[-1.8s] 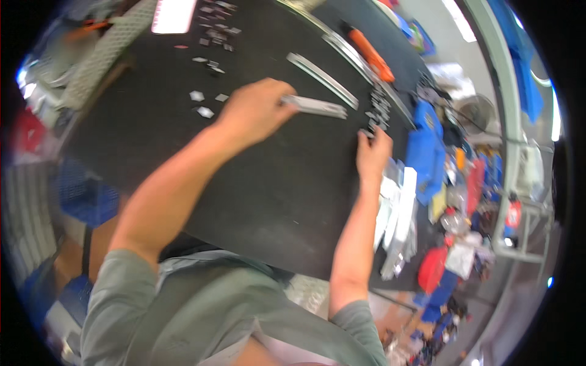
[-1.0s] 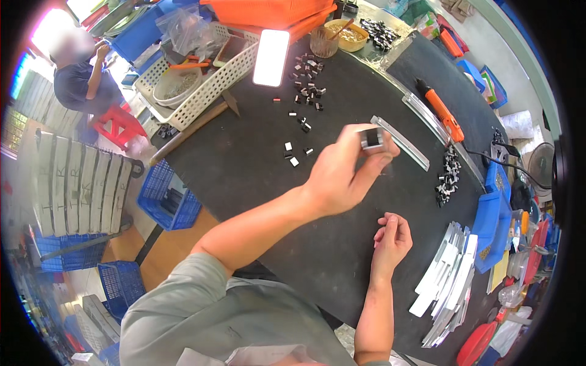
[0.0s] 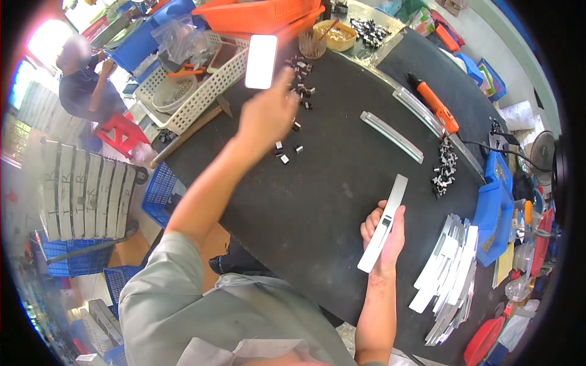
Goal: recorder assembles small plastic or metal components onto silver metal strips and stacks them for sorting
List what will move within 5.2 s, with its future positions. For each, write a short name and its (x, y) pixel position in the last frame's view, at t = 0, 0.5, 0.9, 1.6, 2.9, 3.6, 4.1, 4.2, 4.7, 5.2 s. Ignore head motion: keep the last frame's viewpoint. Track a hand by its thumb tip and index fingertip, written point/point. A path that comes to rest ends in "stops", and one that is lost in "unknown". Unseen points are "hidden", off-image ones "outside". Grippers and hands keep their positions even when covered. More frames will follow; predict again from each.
silver metal strip: (384, 223) (383, 221) (377, 221) (374, 217) (370, 215) (358, 153) (347, 148) (376, 164) (363, 140) (354, 128)
left hand: (294, 103)/(290, 82) (342, 189)/(350, 170) (364, 238)/(378, 219) (356, 224)/(372, 207) (291, 147)/(293, 135) (369, 167)/(361, 154) (362, 172)/(353, 164) (367, 172)/(359, 164) (360, 168)/(358, 156) (364, 157)/(358, 138)
right hand: (405, 206)/(381, 203) (405, 206)/(381, 201) (400, 206)/(378, 200) (397, 203)/(373, 197) (393, 209)/(380, 206) (331, 231)/(324, 231) (330, 233)/(321, 232) (331, 227)/(323, 228) (329, 231)/(322, 231) (327, 230)/(320, 230)

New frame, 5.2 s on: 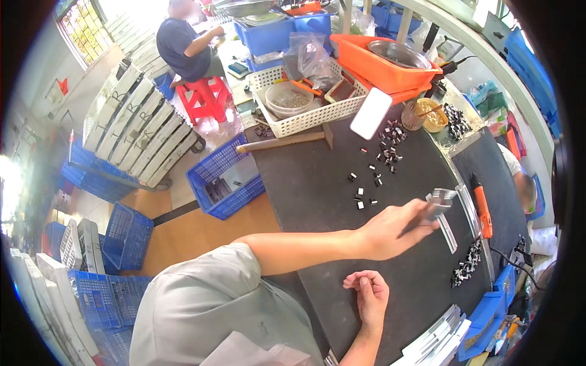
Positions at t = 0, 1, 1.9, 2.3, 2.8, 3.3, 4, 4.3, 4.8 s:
silver metal strip: (430, 210) (398, 217) (395, 184) (305, 163) (300, 173) stops
silver metal strip: (445, 225) (445, 225) (445, 225) (445, 225) (445, 225) (439, 221) (393, 249) (424, 264) (431, 239)
left hand: (425, 233)/(426, 217) (397, 213)/(404, 213) (393, 205)/(396, 198) (299, 180)/(313, 163) (347, 231)/(360, 219) (355, 234)/(365, 226) (403, 251)/(415, 236) (408, 270)/(415, 256) (412, 251)/(426, 229)
right hand: (363, 277)/(357, 275) (376, 272)/(387, 267) (375, 270)/(390, 256) (363, 263)/(372, 249) (432, 282)/(435, 277) (442, 234)/(445, 232) (413, 291)/(423, 284) (403, 287)/(404, 282) (399, 284)/(399, 278)

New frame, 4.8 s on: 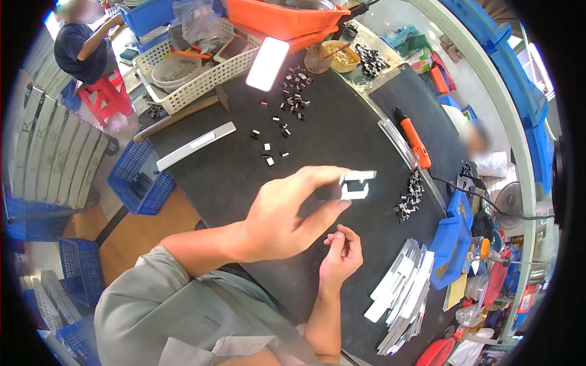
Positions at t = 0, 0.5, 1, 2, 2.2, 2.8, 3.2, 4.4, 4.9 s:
silver metal strip: (346, 188) (343, 246) (335, 240) (324, 165) (336, 156) (326, 164) (332, 156) (317, 171) (329, 194)
left hand: (336, 202)/(345, 174) (331, 261)/(348, 253) (322, 261)/(334, 257) (322, 186)/(328, 170) (326, 170)/(324, 166) (328, 169)/(331, 150) (328, 175)/(331, 165) (314, 172)/(320, 170) (325, 198)/(323, 202)
right hand: (339, 233)/(338, 227) (359, 235)/(339, 226) (349, 225)/(326, 225) (313, 237)/(291, 230) (282, 248)/(267, 240) (289, 235)/(274, 231) (286, 238)/(273, 231) (319, 222)/(335, 220) (357, 222)/(368, 218)

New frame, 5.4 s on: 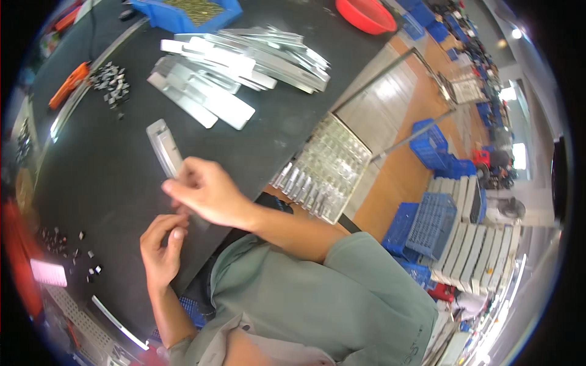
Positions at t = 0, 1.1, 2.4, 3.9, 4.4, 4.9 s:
silver metal strip: (177, 170) (125, 322) (112, 327) stops
silver metal strip: (68, 112) (68, 112) (81, 109) (95, 251) (114, 232) (117, 216)
silver metal strip: (65, 109) (65, 109) (76, 106) (77, 159) stops
left hand: (184, 229)/(182, 219) (140, 317)/(123, 329) (119, 305)/(107, 306) (99, 242)/(90, 237) (115, 233)/(93, 230) (137, 227)/(121, 216)
right hand: (167, 185)/(177, 189) (153, 242)/(148, 243) (78, 117)/(70, 107) (134, 161)/(123, 151) (127, 201)/(123, 211) (128, 194)/(123, 212)

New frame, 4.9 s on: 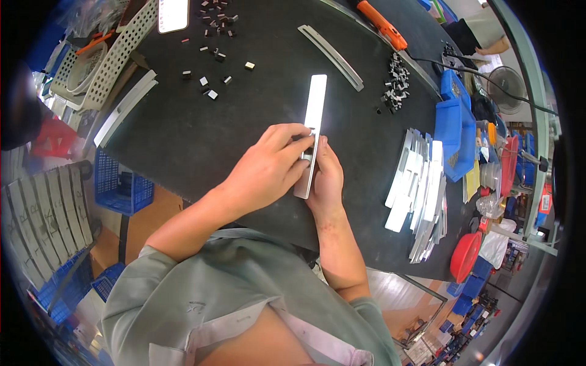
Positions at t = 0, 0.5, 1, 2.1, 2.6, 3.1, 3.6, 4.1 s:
silver metal strip: (311, 136) (321, 138) (297, 152) (273, 118) (133, 117) stops
silver metal strip: (333, 56) (333, 56) (333, 56) (333, 56) (333, 56) (343, 57) (273, 120) (264, 111)
small black and silver slider piece: (307, 154) (240, 119) hidden hidden (271, 115) stops
left hand: (301, 161)/(311, 142) (226, 118)/(250, 117) (268, 167)/(277, 127) (269, 135)/(269, 114) (145, 117)/(132, 91) (169, 115)/(171, 101) (264, 109)/(271, 90) (280, 118)/(290, 100)
right hand: (324, 139)/(300, 131) (337, 137)/(312, 127) (314, 147)/(295, 143) (280, 160)/(264, 152) (289, 164)/(271, 157) (346, 66)/(355, 66) (294, 154)/(314, 138) (354, 144)/(352, 139)

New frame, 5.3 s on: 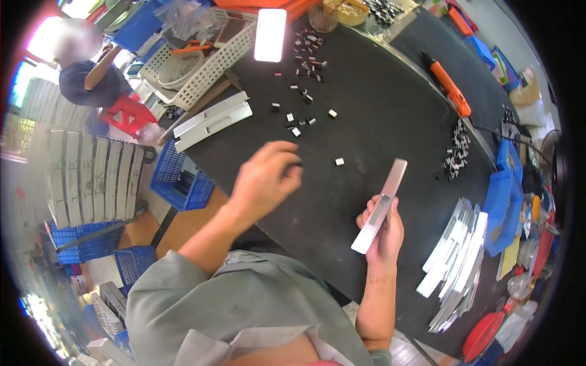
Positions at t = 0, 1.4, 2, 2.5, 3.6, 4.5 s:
silver metal strip: (381, 206) (373, 138) (362, 143) (351, 132) (345, 142) (213, 129)
left hand: (295, 171)/(295, 160) (367, 152)/(368, 146) (356, 165)/(353, 163) (348, 160)/(348, 153) (354, 163)/(360, 156) (215, 139)/(196, 108)
right hand: (395, 199)/(374, 198) (299, 249)/(288, 241) (300, 243)/(291, 238) (302, 248)/(292, 239) (361, 204)/(371, 199) (306, 141)/(331, 106)

